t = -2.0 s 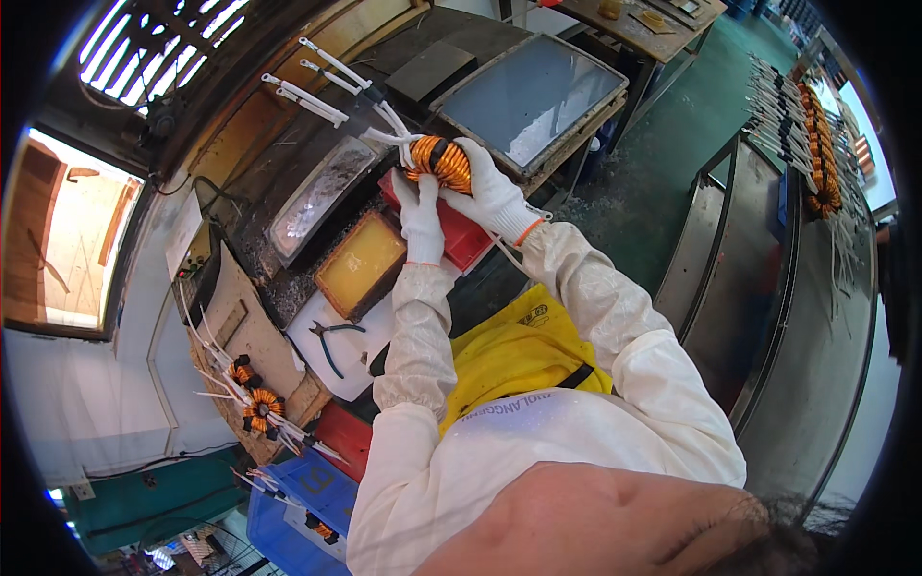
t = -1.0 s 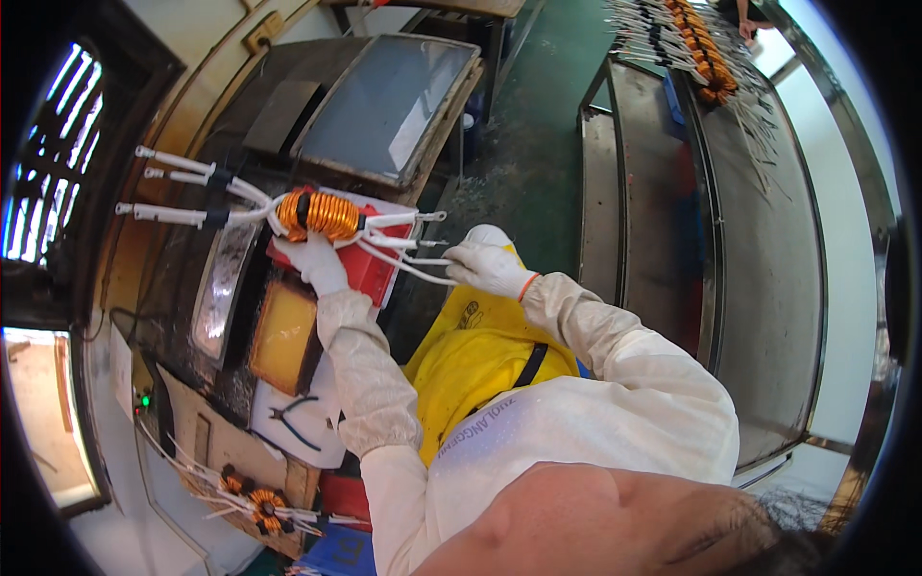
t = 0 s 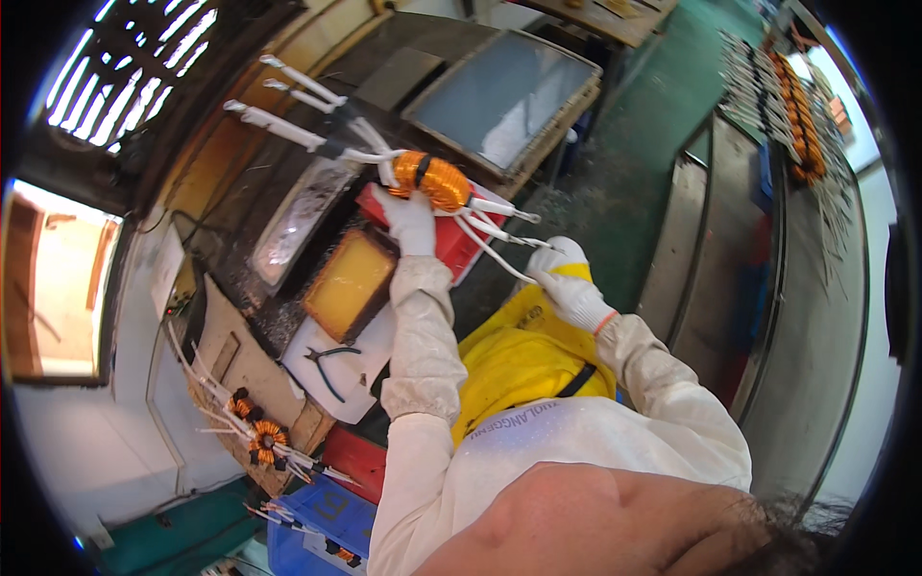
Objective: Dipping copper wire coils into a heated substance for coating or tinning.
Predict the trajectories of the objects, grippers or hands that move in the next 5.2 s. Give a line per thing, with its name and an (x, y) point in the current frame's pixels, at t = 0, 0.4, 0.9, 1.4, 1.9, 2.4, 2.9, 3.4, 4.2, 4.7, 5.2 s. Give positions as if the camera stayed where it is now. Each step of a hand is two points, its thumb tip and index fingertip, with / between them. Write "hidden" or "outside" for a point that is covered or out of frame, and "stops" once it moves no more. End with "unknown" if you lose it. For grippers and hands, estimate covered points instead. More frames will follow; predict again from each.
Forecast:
left hand: (416, 189)/(371, 183) (429, 187)/(382, 181) (431, 185)/(384, 179) (440, 172)/(392, 175) (429, 187)/(388, 178) stops
right hand: (547, 297)/(535, 279) (565, 278)/(548, 269) (532, 182)/(526, 161) (415, 171)/(419, 142) (428, 199)/(454, 152) stops

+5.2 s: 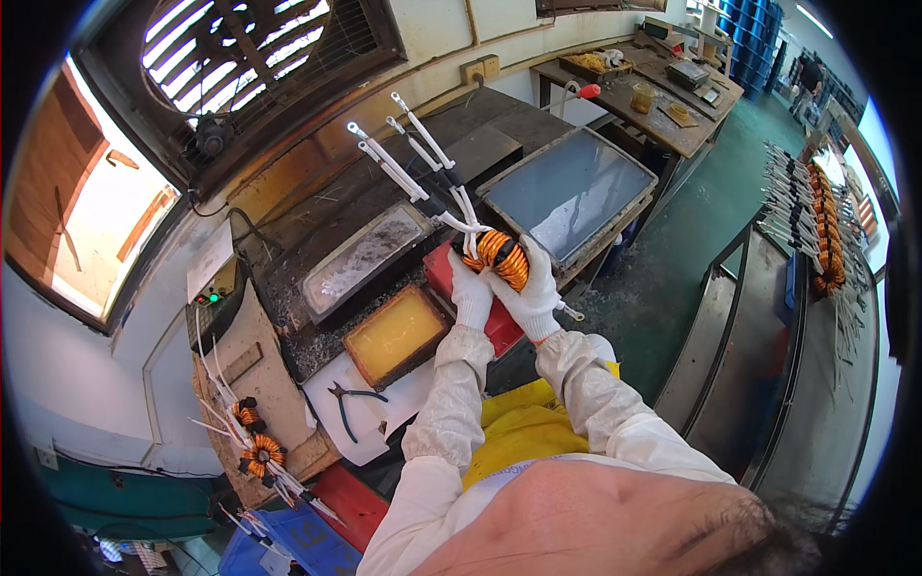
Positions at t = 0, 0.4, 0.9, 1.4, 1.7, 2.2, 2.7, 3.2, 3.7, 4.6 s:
copper wire toroidal coil with white leads: (496, 256) (493, 257) (495, 257) (500, 254) (534, 241) (762, 250) (827, 337) (823, 369) (823, 363) (828, 304)
left hand: (486, 268)/(447, 250) (486, 267)/(446, 248) (486, 267)/(446, 249) (481, 261)/(451, 245) (483, 248)/(473, 216) (668, 227)/(673, 205) (634, 397)/(640, 385) (611, 393)/(615, 383) (621, 405)/(629, 394) (612, 397)/(617, 393)

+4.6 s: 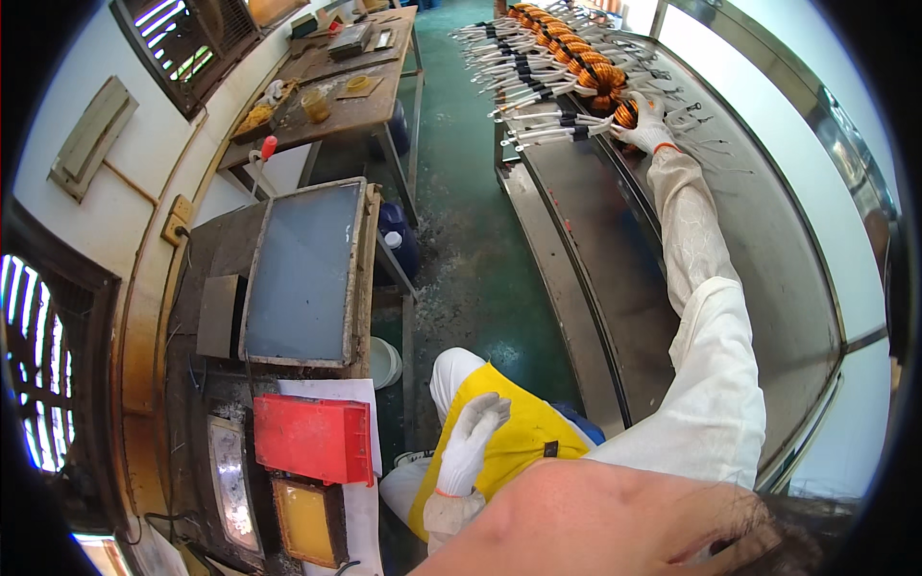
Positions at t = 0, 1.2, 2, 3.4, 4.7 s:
copper wire toroidal coil with white leads: (625, 114) (615, 95) (617, 127) stops
left hand: (492, 414)/(496, 399) (498, 413)/(499, 398) (413, 464)/(412, 443) outside outside
right hand: (612, 131)/(630, 94) (598, 115)/(611, 105) (500, 280)/(494, 278) (427, 402)/(425, 409) (431, 398)/(429, 405)

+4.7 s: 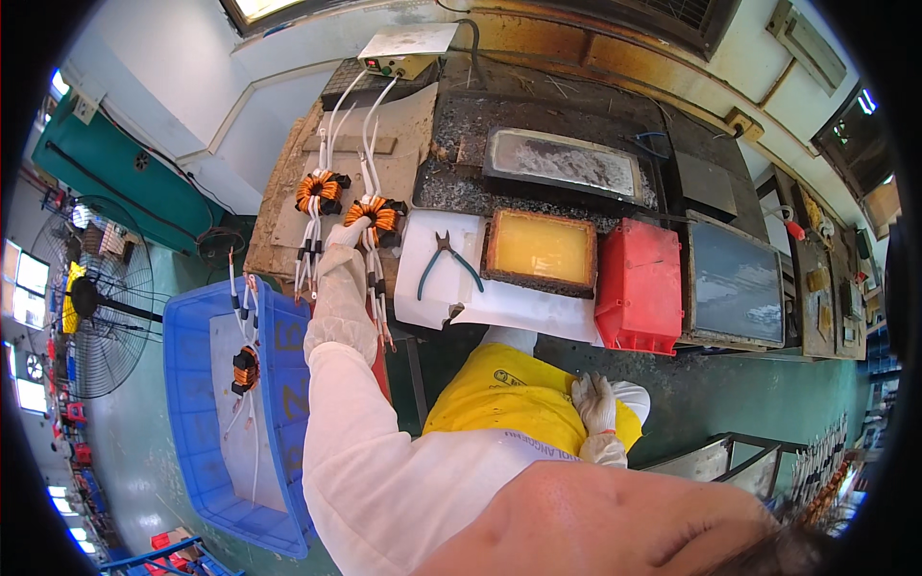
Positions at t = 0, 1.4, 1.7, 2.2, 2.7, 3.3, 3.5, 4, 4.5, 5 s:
copper wire toroidal coil with white leads: (376, 219) (615, 290) (734, 331) (739, 319) (723, 307) (722, 306) (722, 305) (719, 304) (710, 297) (685, 287)
left hand: (372, 220)/(353, 229) (512, 248)/(501, 202) (642, 282)/(660, 240) (678, 297)/(690, 251) (710, 290)/(683, 269) (710, 292)/(685, 269) (710, 292)/(683, 270) (710, 295)/(687, 274) (686, 337)/(702, 317) (563, 293)/(569, 282)
right hand: (606, 379)/(596, 373) (655, 334)/(661, 292) (719, 339)/(720, 310) (715, 361)/(715, 334) (733, 380)/(728, 359) (731, 347)/(735, 329) (731, 339)/(738, 325) (695, 349)/(688, 345) (718, 289)/(722, 275) (674, 254)/(676, 254)

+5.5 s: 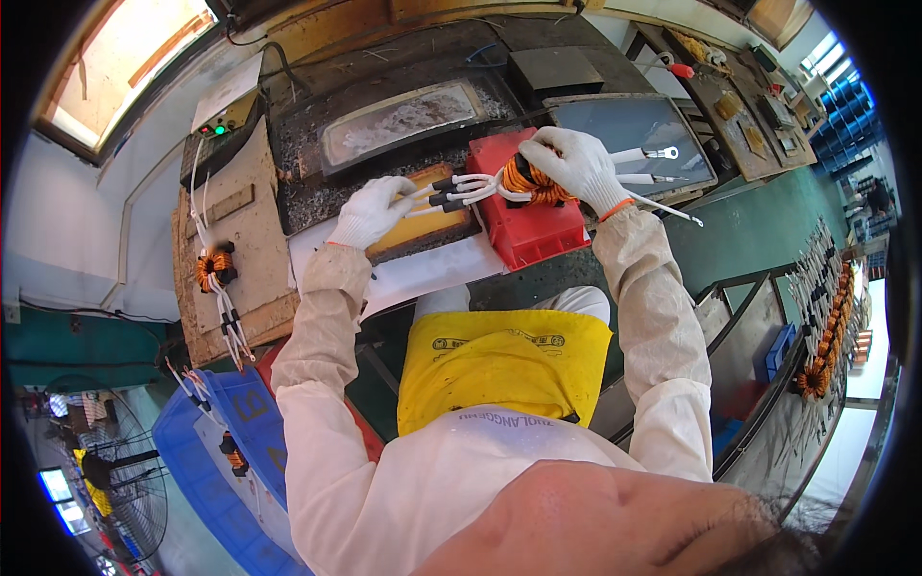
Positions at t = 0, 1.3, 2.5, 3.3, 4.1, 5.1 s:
left hand: (405, 204)/(406, 193) (407, 217)/(405, 205) (359, 185)/(358, 178) (361, 198)/(353, 194) (359, 218)/(362, 201) (486, 179)/(479, 176)
right hand: (527, 147)/(537, 148) (526, 146)/(534, 149) (522, 147)/(532, 146) (522, 146)/(533, 145) (527, 145)/(536, 146) (542, 193)/(539, 140)

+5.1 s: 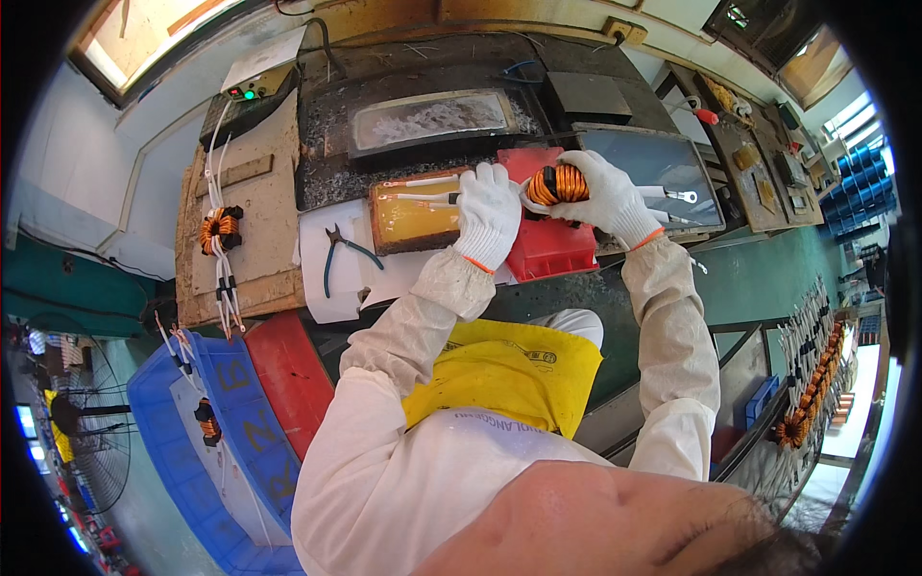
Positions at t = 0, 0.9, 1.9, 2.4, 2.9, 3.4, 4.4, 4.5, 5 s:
right hand: (561, 212)/(566, 161) (560, 210)/(570, 160) (581, 208)/(572, 165) stops

